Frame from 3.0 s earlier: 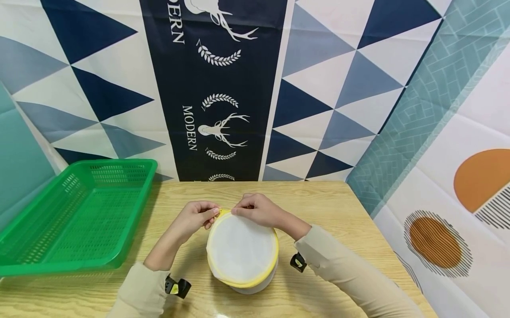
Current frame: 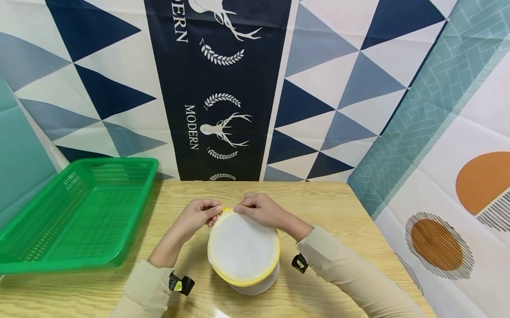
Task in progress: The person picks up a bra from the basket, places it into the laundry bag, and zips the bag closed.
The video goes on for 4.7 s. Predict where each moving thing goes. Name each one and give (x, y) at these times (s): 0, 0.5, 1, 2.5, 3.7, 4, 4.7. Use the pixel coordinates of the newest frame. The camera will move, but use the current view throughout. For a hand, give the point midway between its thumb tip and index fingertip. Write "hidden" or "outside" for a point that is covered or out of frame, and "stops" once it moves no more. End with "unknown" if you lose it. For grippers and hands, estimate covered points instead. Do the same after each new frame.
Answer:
left hand: (231, 209) (232, 209) (232, 207) (236, 200) (240, 200) stops
right hand: (242, 212) (241, 211) (238, 211) (245, 205) (252, 205) (253, 206) (246, 209)

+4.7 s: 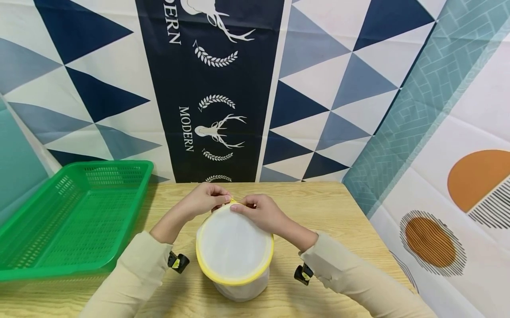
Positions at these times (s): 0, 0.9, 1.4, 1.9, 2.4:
right hand: (241, 210) (245, 208) (245, 208) (249, 207) (252, 205)

